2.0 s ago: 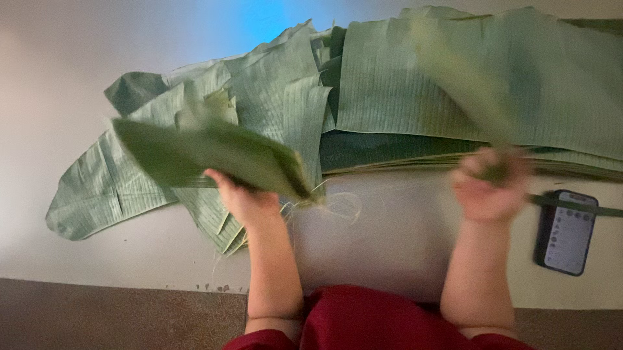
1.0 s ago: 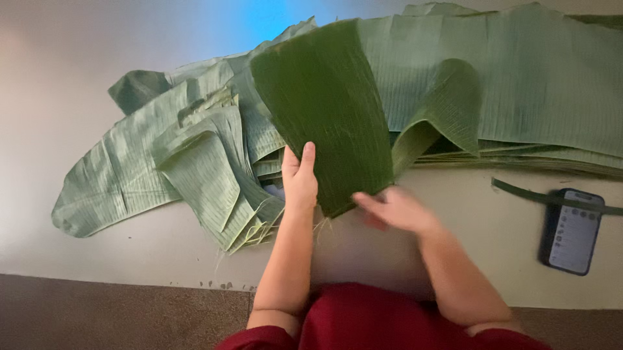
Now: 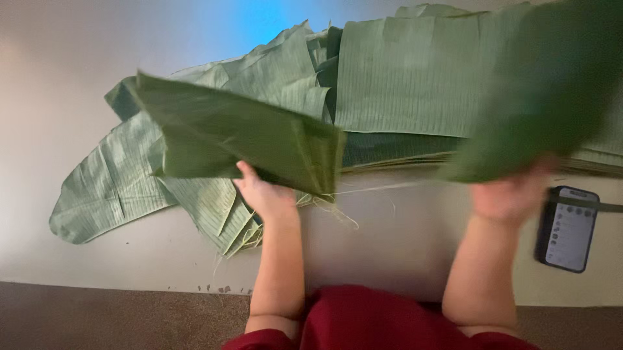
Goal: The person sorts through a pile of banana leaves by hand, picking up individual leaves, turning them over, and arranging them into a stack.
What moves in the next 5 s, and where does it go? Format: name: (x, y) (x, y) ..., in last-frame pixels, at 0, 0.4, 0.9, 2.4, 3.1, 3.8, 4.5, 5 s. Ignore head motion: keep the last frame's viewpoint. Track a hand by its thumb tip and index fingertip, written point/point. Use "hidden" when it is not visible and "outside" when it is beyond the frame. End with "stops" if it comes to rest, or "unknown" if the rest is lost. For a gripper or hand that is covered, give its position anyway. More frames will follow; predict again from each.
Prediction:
bundle of torn banana leaf sheets: (238, 136) (353, 143) (334, 137) (345, 152) (232, 145) (262, 141) (238, 167) (174, 165)
tapered dark banana leaf piece: (535, 97) (482, 147) (411, 126) (423, 117) (571, 137) (446, 102) stops
left hand: (241, 162)/(241, 153) (334, 156)/(336, 142) (331, 154)/(324, 136) (330, 153)/(337, 149) (232, 169)/(244, 164) (239, 154)/(252, 132) (218, 178)/(230, 158) (191, 184)/(196, 156)
right hand: (563, 148)/(549, 127) (416, 181)/(392, 183) (380, 170)/(381, 182) (393, 180)/(390, 161) (522, 161)/(513, 173) (352, 196)/(337, 191) (390, 201)/(382, 207) (383, 162)/(382, 151)

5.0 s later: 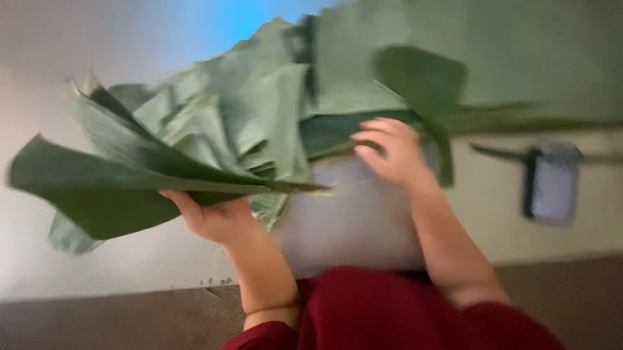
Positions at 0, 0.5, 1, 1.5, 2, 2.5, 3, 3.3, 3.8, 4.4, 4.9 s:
smartphone: (553, 184) (553, 184) (553, 184) (553, 184) (535, 168) (527, 175) (519, 184) stops
thin dark leaf strip: (540, 156) (540, 156) (540, 156) (509, 131) (426, 179) stops
bundle of torn banana leaf sheets: (146, 180) (279, 119) (276, 131) (258, 142) (233, 145) (246, 127) (245, 80) (266, 77) (214, 60) (195, 178) (220, 180)
left hand: (167, 197)/(169, 168) (280, 165)/(273, 135) (280, 162)/(281, 146) (256, 178)/(261, 156) (240, 172)/(249, 155) (261, 151)/(261, 145) (233, 73)/(241, 68) (257, 53)/(258, 57) (157, 42)/(161, 58) (198, 184)/(164, 185) (225, 182)/(199, 170)
right hand: (362, 151)/(359, 140) (359, 229)/(355, 188) (339, 214)/(322, 193) (441, 173)/(438, 155) (517, 181)/(561, 171) (499, 162)/(541, 143) (322, 170)/(336, 181) (306, 154)/(327, 167) (406, 137)/(408, 152) (372, 119)/(377, 111) (257, 175)/(263, 142)

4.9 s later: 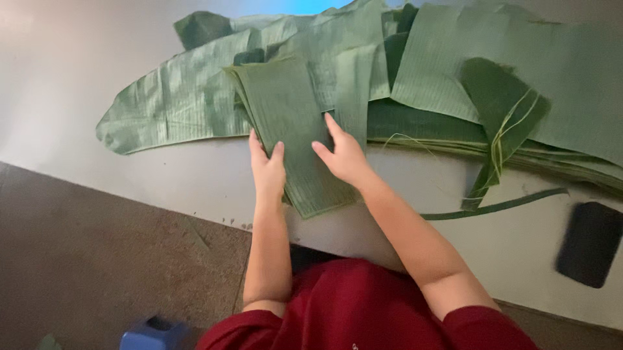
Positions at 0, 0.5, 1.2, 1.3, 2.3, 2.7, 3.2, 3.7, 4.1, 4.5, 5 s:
bundle of torn banana leaf sheets: (292, 136) (347, 108) (145, 118) (128, 115) (183, 144) stops
tapered dark banana leaf piece: (504, 107) (504, 107) (504, 107) (504, 107) (431, 55) (381, 93) (387, 79) (277, 92) (297, 88) (330, 111) (265, 100)
narrow pale leaf offcut: (354, 92) (354, 92) (354, 92) (354, 92) (354, 92) (354, 92) (359, 58) hidden hidden hidden hidden
short pale leaf strip: hidden hidden (316, 162) (316, 162) (335, 141) (324, 107) hidden hidden hidden hidden hidden
left hand: (280, 141)/(257, 122) (328, 156)/(313, 135) (163, 143)/(175, 129) (148, 147)/(163, 134) (328, 154)/(308, 140) (349, 147)/(328, 136) (359, 103)/(369, 104) (307, 112)/(301, 104) (317, 111)/(307, 94) (338, 116)/(344, 106) (265, 101)/(281, 97)
right hand: (313, 145)/(326, 114) (383, 159)/(383, 139) (489, 166)/(483, 173) (543, 158)/(531, 169) (433, 118)/(442, 99) (372, 146)/(375, 126) (376, 151)/(374, 123) (444, 137)/(450, 126) (464, 187)/(463, 186) (380, 160)/(398, 128) (478, 296)/(484, 305)

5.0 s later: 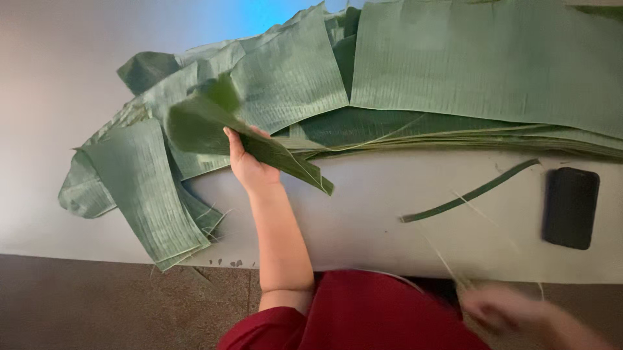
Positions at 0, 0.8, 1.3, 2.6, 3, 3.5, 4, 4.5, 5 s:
tapered dark banana leaf piece: (224, 131) (304, 125) (206, 124) (296, 158) (247, 156) (249, 66) (242, 59) stops
rounded pale banana leaf section: (287, 73) (287, 73) (287, 73) (287, 73) (280, 72) (437, 90) (388, 81) (317, 102) (358, 96)
left hand: (227, 130)/(242, 124) (324, 144)/(321, 129) (226, 129)/(241, 120) (305, 182)/(297, 168) (260, 176)/(251, 162) (239, 67)/(215, 32) (356, 151)/(394, 160) (311, 138)/(310, 129) (318, 144)/(317, 133)
right hand: (470, 283)/(477, 292) (361, 201)/(360, 189) (427, 187)/(420, 185) (408, 157)/(413, 145) (352, 89)/(335, 79) (501, 88)/(495, 85) (458, 102)/(466, 82) (351, 162)/(331, 174) (377, 138)/(380, 127)

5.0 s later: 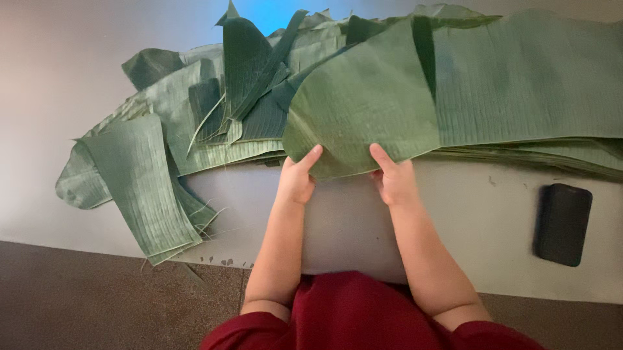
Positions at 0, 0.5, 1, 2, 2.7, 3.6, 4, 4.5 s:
rounded pale banana leaf section: (362, 107) (351, 112) (324, 125) (311, 119) (257, 130) (291, 133) (292, 139) (273, 125)
long pale banana leaf: (521, 83) (521, 83) (521, 83) (521, 83) (521, 83) (471, 103) (442, 108) (426, 108)
left hand: (317, 149)/(316, 138) (301, 145)/(305, 140) (281, 154)/(301, 145) (300, 144)/(306, 140) (251, 151)/(265, 148) (278, 142)/(277, 137) (282, 139)/(289, 133) (291, 147)/(295, 143)
right hand: (375, 146)/(379, 136) (394, 160)/(380, 169) (328, 184)/(335, 178) (372, 159)/(371, 165) (424, 145)/(411, 154) (405, 156)/(391, 149) (330, 189)/(337, 175) (353, 173)/(356, 177)

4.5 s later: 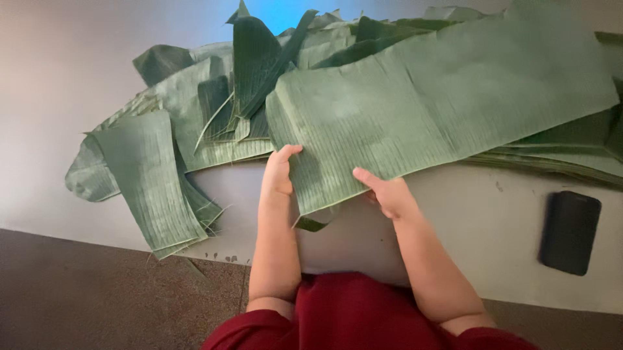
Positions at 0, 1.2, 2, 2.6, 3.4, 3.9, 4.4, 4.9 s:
rounded pale banana leaf section: (279, 122) (285, 118) (293, 115) (264, 137) (289, 134) (289, 120) (275, 135) (295, 143)
long pale banana leaf: (438, 107) (440, 101) (427, 107) (482, 97) (405, 112) (399, 117) (448, 97) (378, 105)
left hand: (297, 144)/(301, 141) (293, 140)/(304, 137) (310, 143)/(314, 138) (248, 150)/(262, 140) (307, 142)/(309, 136) (309, 142)/(313, 140) (264, 148)/(279, 138) (287, 140)/(302, 136)
right hand: (359, 172)/(362, 176) (353, 198)/(357, 198) (383, 175)/(376, 180) (434, 195)/(421, 200) (341, 200)/(347, 183) (387, 177)/(374, 173) (458, 181)/(438, 178) (351, 196)/(354, 193)

